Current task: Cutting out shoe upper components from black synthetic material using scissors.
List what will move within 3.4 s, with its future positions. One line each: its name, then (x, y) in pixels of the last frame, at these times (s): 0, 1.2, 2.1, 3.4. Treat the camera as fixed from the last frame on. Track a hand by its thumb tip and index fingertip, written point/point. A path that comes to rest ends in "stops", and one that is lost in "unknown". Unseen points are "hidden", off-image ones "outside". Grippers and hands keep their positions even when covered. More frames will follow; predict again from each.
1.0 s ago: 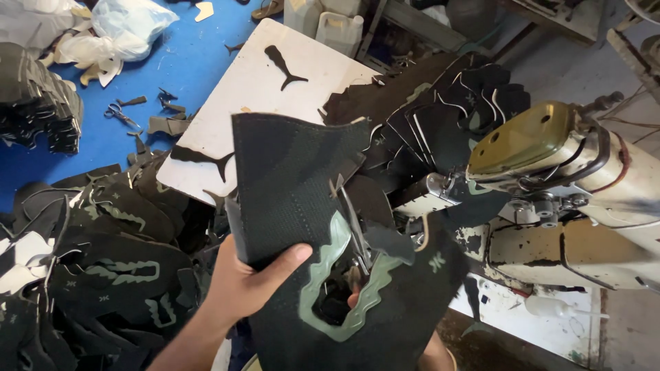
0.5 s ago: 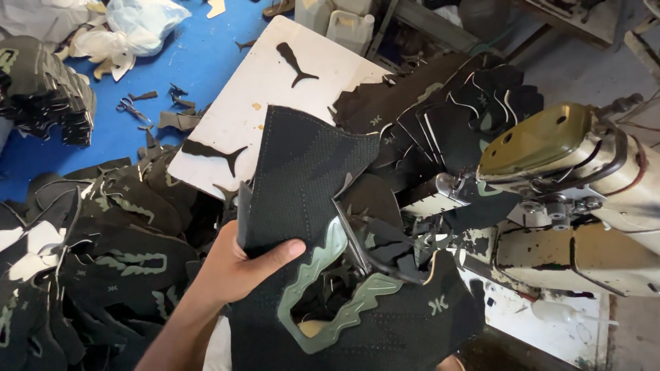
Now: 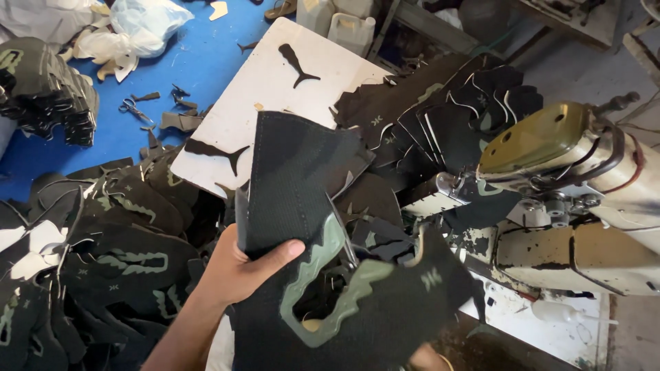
metal scissors: hidden (366, 264) (441, 239) (380, 317)
black shoe upper with green trim: (320, 253) (113, 247) stops
black shoe upper with green trim: hidden (304, 177) (323, 240) (270, 191)
left hand: (294, 249)/(291, 239) (260, 223)/(264, 192) (293, 261)/(286, 233) (301, 241)/(295, 221)

